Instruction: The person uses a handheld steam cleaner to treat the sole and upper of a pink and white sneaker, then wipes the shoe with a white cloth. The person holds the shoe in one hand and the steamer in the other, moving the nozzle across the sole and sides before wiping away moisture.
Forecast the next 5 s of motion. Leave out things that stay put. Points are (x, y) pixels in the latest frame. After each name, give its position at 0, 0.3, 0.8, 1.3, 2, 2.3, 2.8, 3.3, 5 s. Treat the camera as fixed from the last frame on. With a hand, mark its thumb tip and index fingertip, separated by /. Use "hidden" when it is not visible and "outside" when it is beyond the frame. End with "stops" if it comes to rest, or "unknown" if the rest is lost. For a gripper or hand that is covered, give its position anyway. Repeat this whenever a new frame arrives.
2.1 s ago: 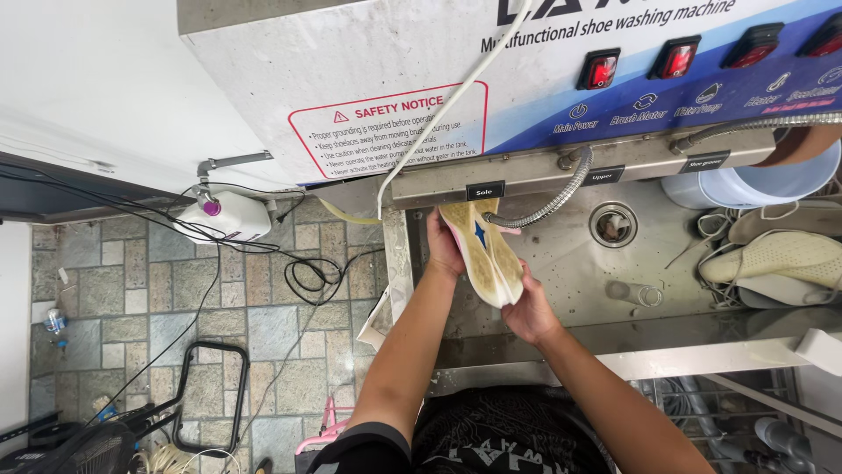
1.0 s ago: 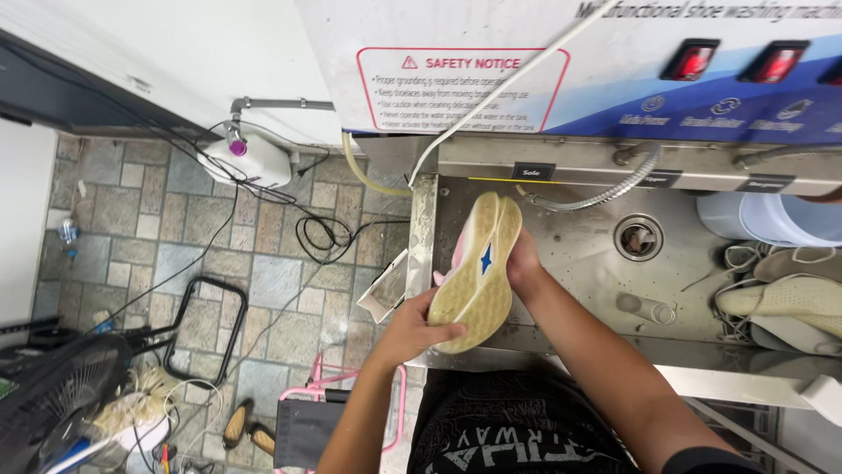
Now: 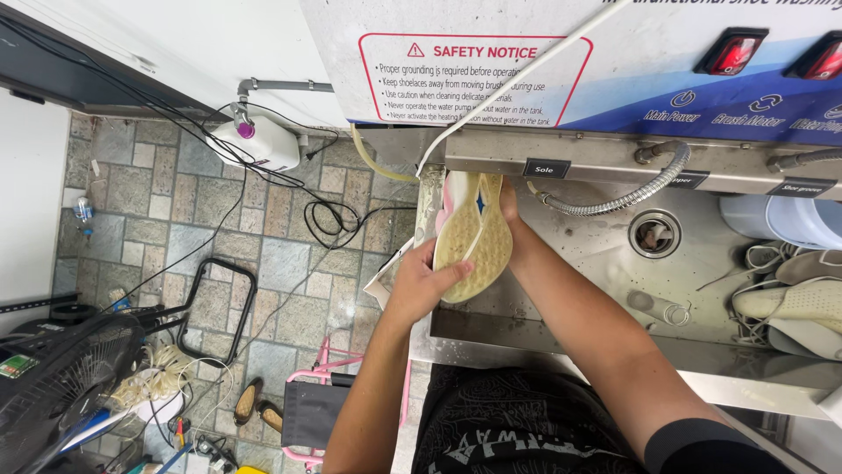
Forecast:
pink and white sneaker with tan sole: (472, 229) (471, 248) (474, 207) (481, 221) (478, 216) (460, 241) (487, 245) (417, 283) (255, 371)
left hand: (468, 265)/(467, 247) (464, 299)/(462, 272) (469, 214)/(470, 205) (475, 248)/(478, 229) (472, 237)/(475, 223) (431, 284)/(441, 260) (428, 255)/(425, 210) (452, 305)/(422, 290) (284, 392)/(249, 376)
right hand: (485, 160)/(454, 186) (492, 178)/(460, 195) (501, 160)/(469, 161) (509, 171)/(471, 168) (504, 166)/(473, 165) (526, 190)/(481, 189) (593, 220)/(549, 199) (582, 228)/(579, 226) (489, 103)/(487, 49)

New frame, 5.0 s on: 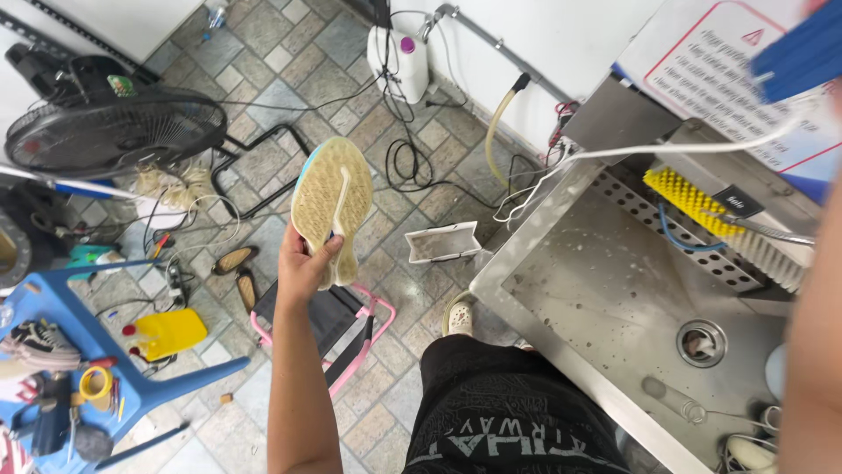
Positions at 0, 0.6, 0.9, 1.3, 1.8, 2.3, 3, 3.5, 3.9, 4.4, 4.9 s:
pink and white sneaker with tan sole: (331, 208) (433, 257) (488, 234) (492, 239) (480, 231) (480, 232) (482, 232) (486, 233) (489, 236) stops
blue handheld steamer gun with white tank: (800, 58) (542, 315) (638, 332) (632, 344) (617, 340) (604, 333) (599, 329) (605, 328) (610, 329) (593, 326) (598, 324)
left hand: (341, 241)/(321, 209) (423, 281)/(408, 245) (479, 255)/(462, 217) (473, 263)/(466, 214) (464, 277)/(451, 213) (462, 278)/(452, 213) (463, 275)/(453, 215) (466, 271)/(458, 215) (476, 277)/(463, 215) (480, 282)/(464, 215) (482, 281)/(464, 217)
right hand: (817, 93)/outside (541, 356)/(540, 319) (619, 370)/(619, 355) (623, 383)/(625, 366) (610, 377)/(611, 366) (597, 370)/(598, 357) (593, 365)/(595, 356) (598, 365)/(600, 358) (602, 366)/(603, 352) (590, 365)/(590, 357) (592, 362)/(593, 361)

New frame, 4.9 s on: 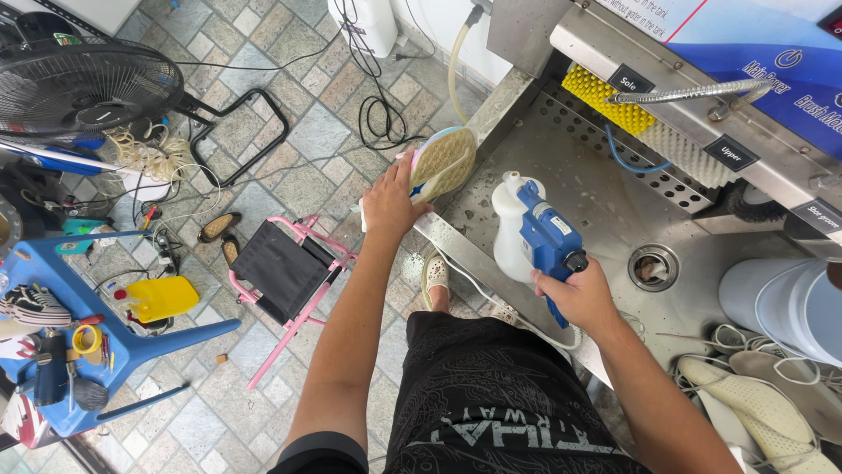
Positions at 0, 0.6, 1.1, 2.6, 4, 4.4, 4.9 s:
blue handheld steamer gun with white tank: (539, 238) (517, 241) (511, 244) (499, 252) (502, 253) (518, 241) (513, 242)
right hand: (536, 274)/(538, 275) (519, 282)/(522, 276) (514, 285)/(517, 284) (506, 292)/(509, 279) (509, 291)/(512, 281) (520, 282)/(522, 280) (516, 281)/(519, 281)

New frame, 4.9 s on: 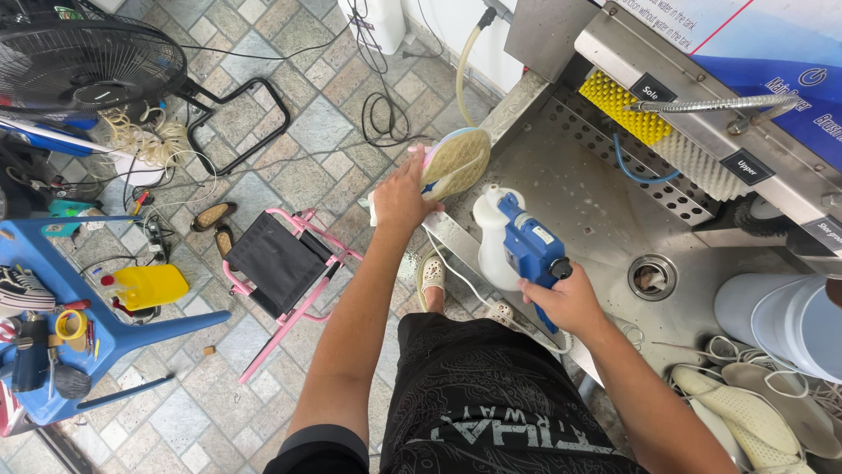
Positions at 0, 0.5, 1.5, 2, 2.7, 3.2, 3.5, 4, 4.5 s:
blue handheld steamer gun with white tank: (522, 245) (514, 251) (498, 246) (541, 238) (521, 251) (519, 241) (501, 253) (522, 237) (517, 234)
left hand: (441, 214)/(419, 144) (442, 213)/(414, 147) (445, 212)/(422, 144) (433, 207)/(412, 153) (428, 207)/(397, 146) stops
right hand: (523, 284)/(526, 284) (518, 291)/(521, 285) (496, 287)/(501, 268) (540, 276)/(542, 271) (526, 290)/(527, 287) (519, 281)/(521, 280) (508, 292)/(511, 285) (519, 276)/(523, 271) (513, 272)/(517, 268)

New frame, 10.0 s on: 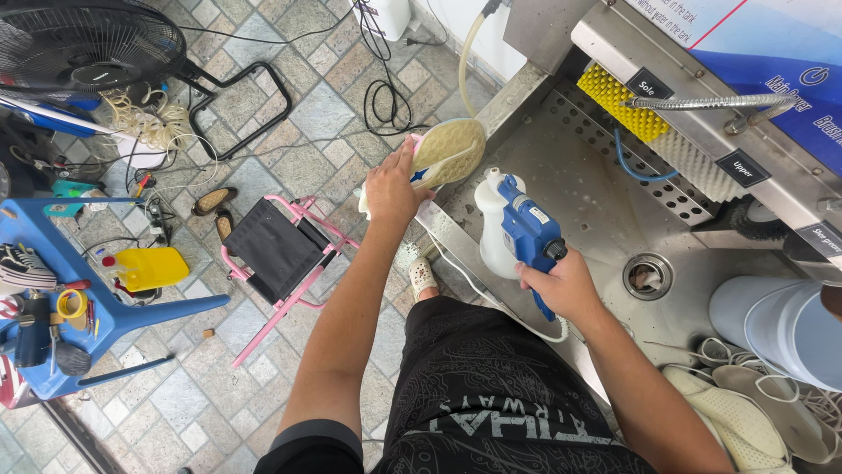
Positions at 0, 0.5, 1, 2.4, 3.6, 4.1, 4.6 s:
blue handheld steamer gun with white tank: (521, 229) (520, 228) (517, 227) (515, 215) (494, 229) stops
right hand: (519, 267)/(526, 261) (518, 265)/(522, 261) (515, 265)/(521, 255) (511, 253)/(514, 245) (500, 265)/(504, 254) stops

